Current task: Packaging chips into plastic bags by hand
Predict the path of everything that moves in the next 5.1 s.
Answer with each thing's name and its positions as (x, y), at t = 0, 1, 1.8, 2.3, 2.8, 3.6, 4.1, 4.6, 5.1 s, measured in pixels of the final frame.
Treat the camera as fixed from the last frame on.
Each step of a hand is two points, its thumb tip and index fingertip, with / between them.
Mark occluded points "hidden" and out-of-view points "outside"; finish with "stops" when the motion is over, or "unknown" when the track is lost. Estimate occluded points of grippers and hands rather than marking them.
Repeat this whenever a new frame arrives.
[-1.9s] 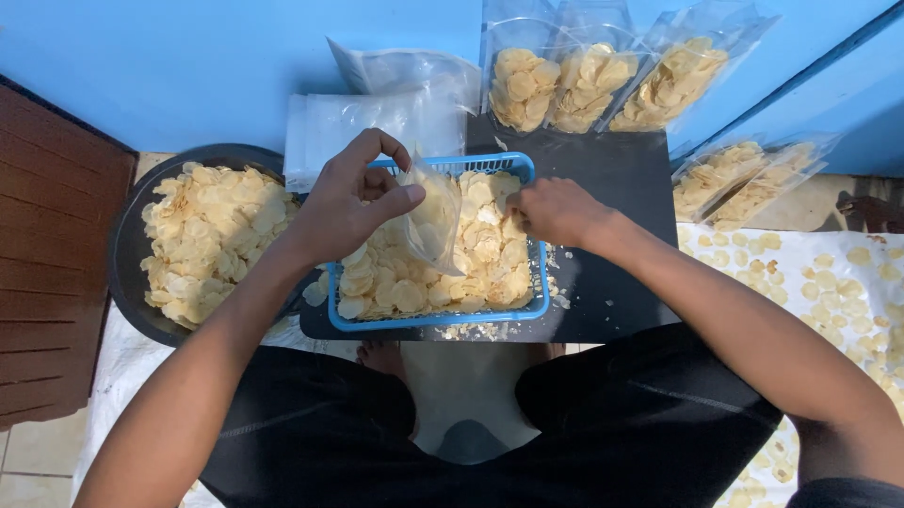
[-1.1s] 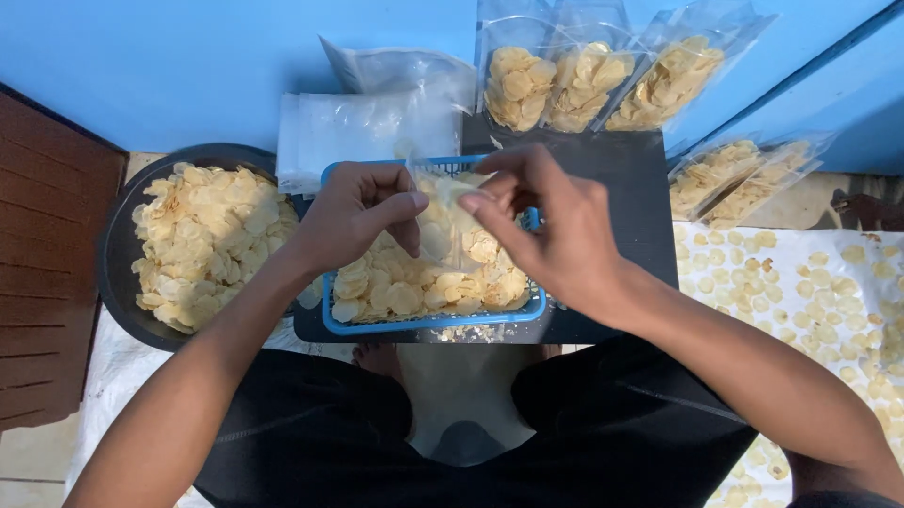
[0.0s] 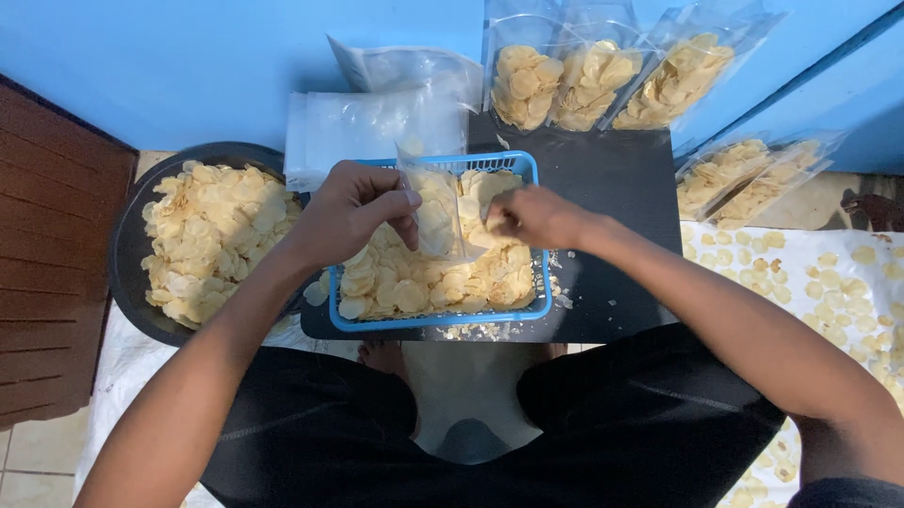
clear plastic pouch with chips: (436, 209) (435, 208) (439, 209) (434, 211) (434, 210) (436, 211) (440, 211) (435, 203) (395, 177)
left hand: (413, 195)/(411, 231) (412, 186)/(417, 227) (425, 200)/(422, 234) (414, 192)/(420, 230) (413, 192)/(417, 230) (415, 193)/(418, 232) (421, 194)/(424, 231) (421, 191)/(419, 225) (360, 135)/(353, 198)
right hand: (492, 233)/(495, 229) (500, 248)/(484, 233) (495, 165)/(492, 128) (521, 230)/(520, 216) (513, 214)/(508, 207) (502, 225)/(496, 219) (495, 160)/(487, 131) (492, 176)/(481, 140) (503, 202)/(502, 192)

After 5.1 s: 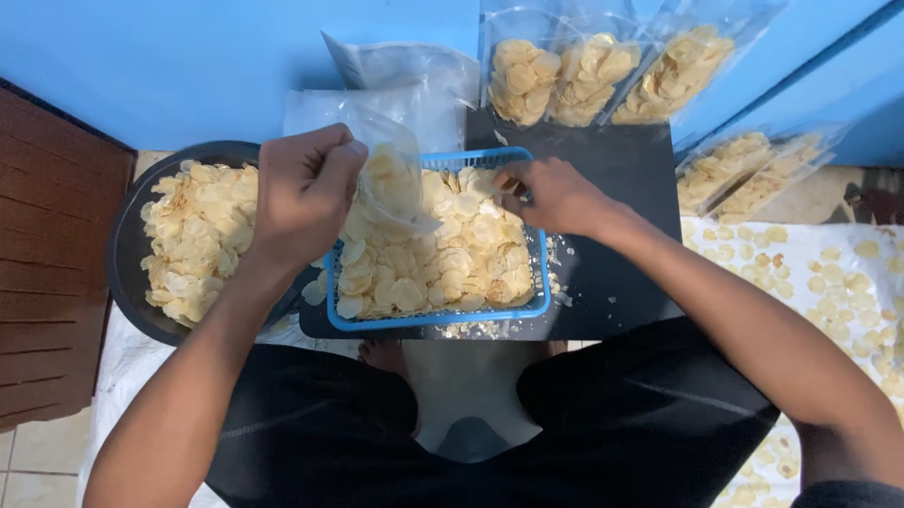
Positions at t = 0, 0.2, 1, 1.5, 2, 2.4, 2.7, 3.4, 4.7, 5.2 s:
clear plastic pouch with chips: (388, 176) (390, 179) (408, 203) (408, 203) (420, 206) (433, 209) (430, 208) stops
pale yellow chip: hidden hidden hidden hidden (480, 175) (437, 173) hidden hidden hidden hidden
left hand: (352, 134)/(346, 198) (354, 135)/(351, 196) (376, 164)/(379, 211) (378, 165)/(379, 210) (394, 170)/(394, 218) (410, 176)/(415, 215) (407, 175)/(411, 216) (397, 175)/(405, 215) (405, 177)/(409, 217) (396, 176)/(402, 219)
right hand: (499, 199)/(499, 189) (502, 214)/(503, 218) (498, 227)/(499, 219) (499, 207)/(496, 193) (486, 185)/(479, 172) (478, 189)/(452, 165) (491, 156)/(474, 150) (493, 212)/(489, 201) (487, 183)/(468, 175) (484, 220)/(483, 206)

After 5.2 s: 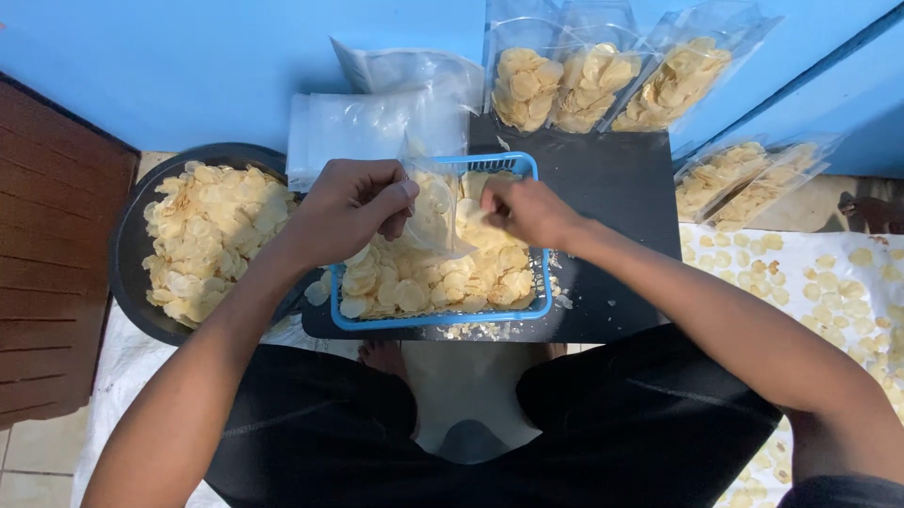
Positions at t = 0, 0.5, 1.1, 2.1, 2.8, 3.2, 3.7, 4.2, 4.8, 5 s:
pale yellow chip: hidden (471, 230) (474, 162) hidden hidden hidden hidden hidden hidden hidden
pale yellow chip: hidden hidden hidden hidden (502, 204) (488, 153) hidden hidden hidden hidden
right hand: (486, 224)/(485, 211) (476, 232)/(470, 214) (474, 177)/(477, 145) (508, 221)/(504, 207) (504, 194)/(499, 190) (504, 151)/(487, 122) (500, 160)/(484, 146) (496, 206)/(493, 191) (494, 155)/(500, 121) (475, 185)/(468, 152)

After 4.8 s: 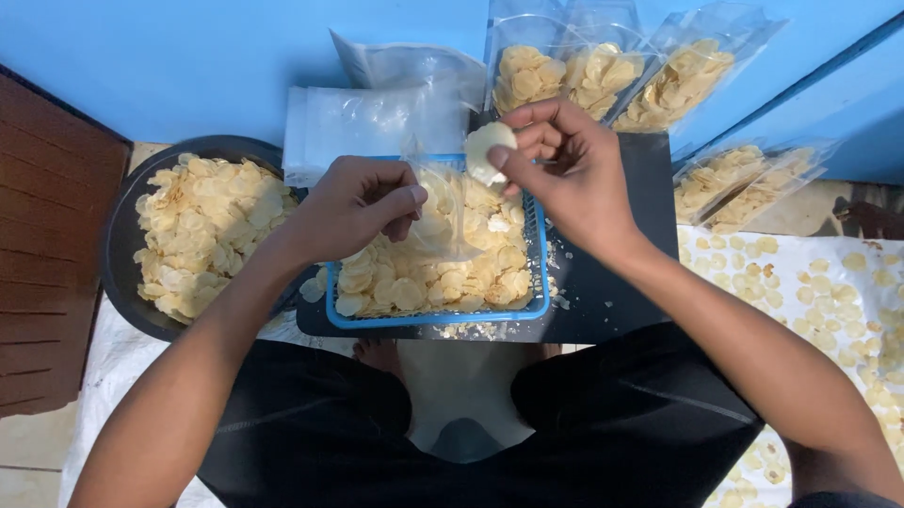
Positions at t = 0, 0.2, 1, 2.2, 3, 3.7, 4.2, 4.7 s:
right hand: (497, 154)/(504, 119) (477, 184)/(471, 150) (475, 243)/(464, 212) (494, 224)/(489, 198) (494, 213)/(498, 205) (490, 239)/(482, 215) (477, 242)/(464, 242) (507, 166)/(515, 129)

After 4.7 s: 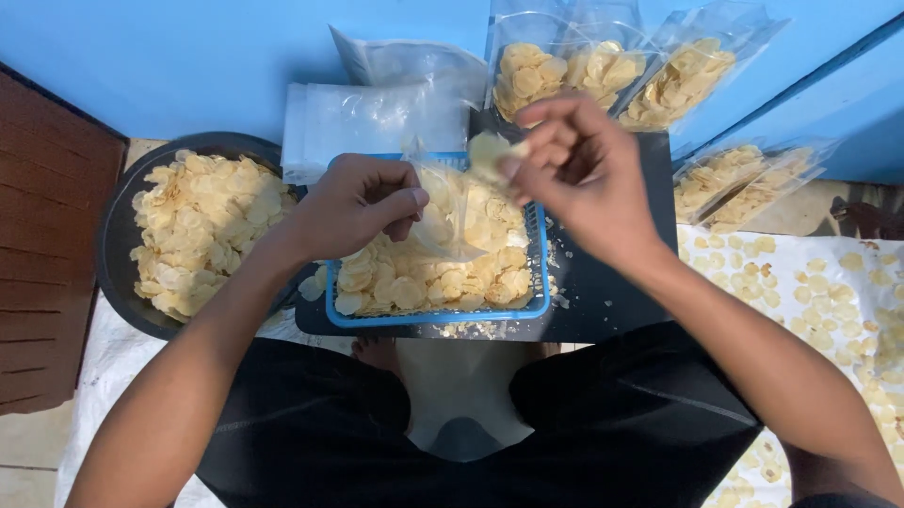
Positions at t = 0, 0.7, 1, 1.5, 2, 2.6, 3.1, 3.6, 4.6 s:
left hand: (426, 195)/(417, 221) (411, 183)/(409, 221) (406, 184)/(404, 220) (407, 180)/(405, 219) (405, 181)/(403, 220) (422, 190)/(411, 219) (409, 183)/(409, 221) (403, 181)/(405, 220) (415, 182)/(417, 219)
right hand: (510, 165)/(518, 127) (481, 238)/(488, 216) (491, 227)/(495, 216) (476, 239)/(459, 229) (482, 235)/(465, 228) (480, 177)/(473, 131) (503, 177)/(492, 170) (487, 226)/(485, 223) (501, 152)/(498, 119)

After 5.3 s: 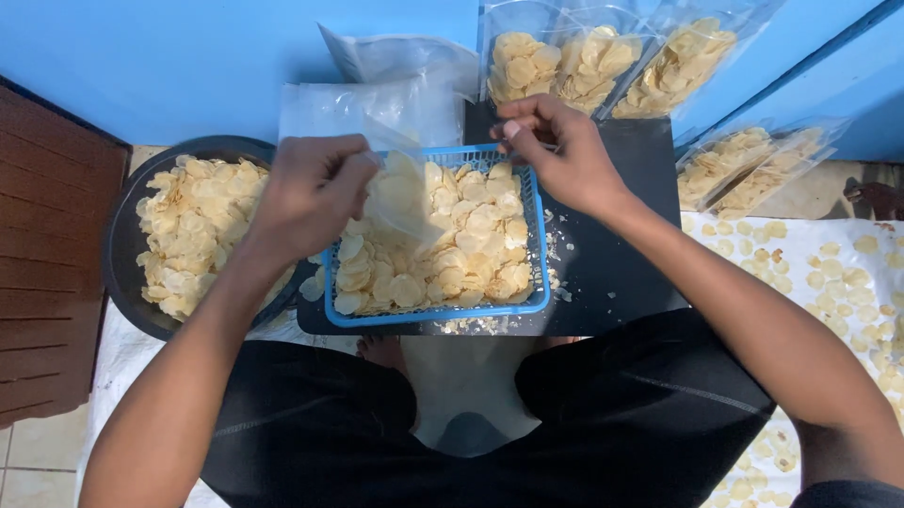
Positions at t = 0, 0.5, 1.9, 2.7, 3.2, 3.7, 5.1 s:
clear plastic pouch with chips: (397, 188) (366, 164) (424, 205) (416, 201) stops
left hand: (370, 156)/(358, 203) (317, 119)/(326, 184) (407, 172)/(401, 207) (389, 163)/(396, 205) stops
right hand: (511, 128)/(502, 116) (484, 201)/(475, 196) (493, 144)/(481, 128) (488, 187)/(491, 191) (481, 242)/(464, 227) (485, 215)/(480, 203) (495, 215)/(490, 209)

